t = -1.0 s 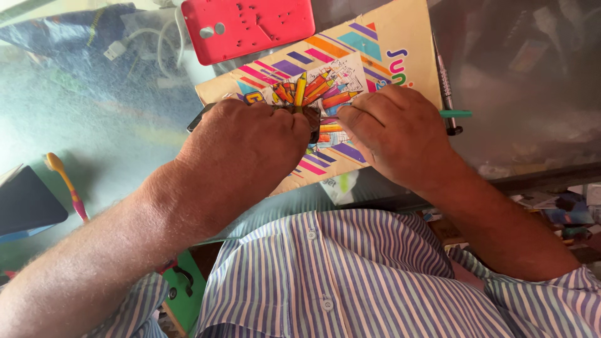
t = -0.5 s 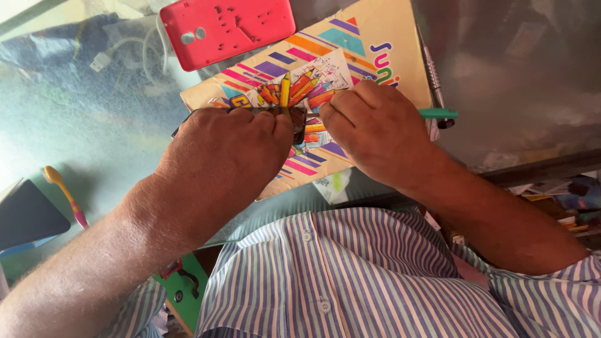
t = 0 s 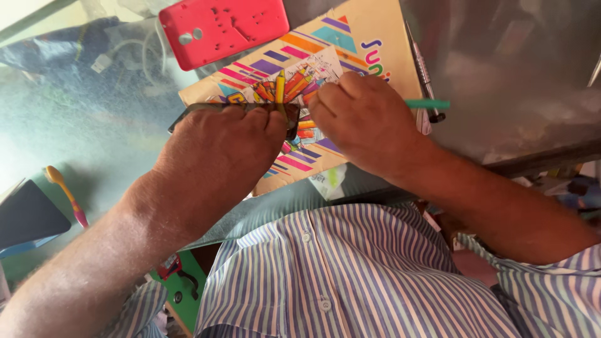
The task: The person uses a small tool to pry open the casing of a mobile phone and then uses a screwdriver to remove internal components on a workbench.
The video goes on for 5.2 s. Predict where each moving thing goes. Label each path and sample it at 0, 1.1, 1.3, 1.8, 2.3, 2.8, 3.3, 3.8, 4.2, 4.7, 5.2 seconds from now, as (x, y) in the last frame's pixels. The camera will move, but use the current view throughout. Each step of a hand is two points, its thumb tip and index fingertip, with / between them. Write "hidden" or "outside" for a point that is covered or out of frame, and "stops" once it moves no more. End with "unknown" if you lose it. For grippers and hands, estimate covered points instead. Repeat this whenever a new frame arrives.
black mobile phone: (237, 116) (222, 129) (227, 132) (292, 141) (283, 140) (265, 150) (232, 158) (234, 147) (247, 131) (233, 120) (231, 98)
teal-handled pry tool: (420, 104) (415, 126) (415, 126) (553, 124) (554, 130) (525, 107) (505, 88) (477, 59) outside outside hidden
left hand: (257, 148)/(264, 128) (243, 166)/(245, 140) (240, 171)/(245, 143) (273, 162)/(285, 140) (267, 161)/(277, 139) (252, 167)/(255, 147) (217, 172)/(222, 156) (242, 182)/(236, 168) (240, 150)/(223, 130) (223, 134)/(207, 121) (207, 99)/(198, 77)
right hand: (324, 121)/(317, 105) (321, 136)/(297, 117) (322, 140)/(298, 121) (377, 152)/(359, 126) (359, 160)/(360, 124) (361, 143)/(372, 147) (354, 146)/(355, 131) (338, 139)/(348, 130) (337, 104)/(346, 99) (330, 78)/(333, 67) (295, 87)/(299, 33)

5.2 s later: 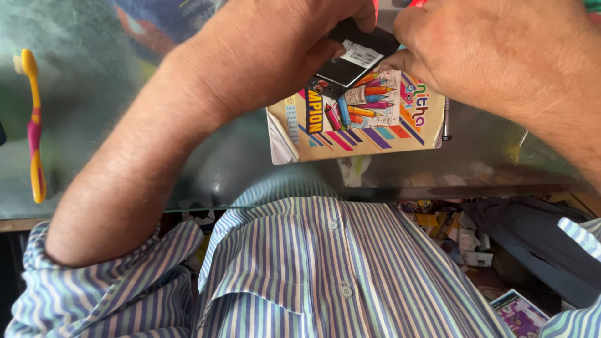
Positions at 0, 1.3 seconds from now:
black mobile phone: (346, 60) (339, 84)
left hand: (336, 49)/(356, 25) (358, 60)/(366, 47)
right hand: (397, 76)/(427, 36) (379, 100)/(402, 87)

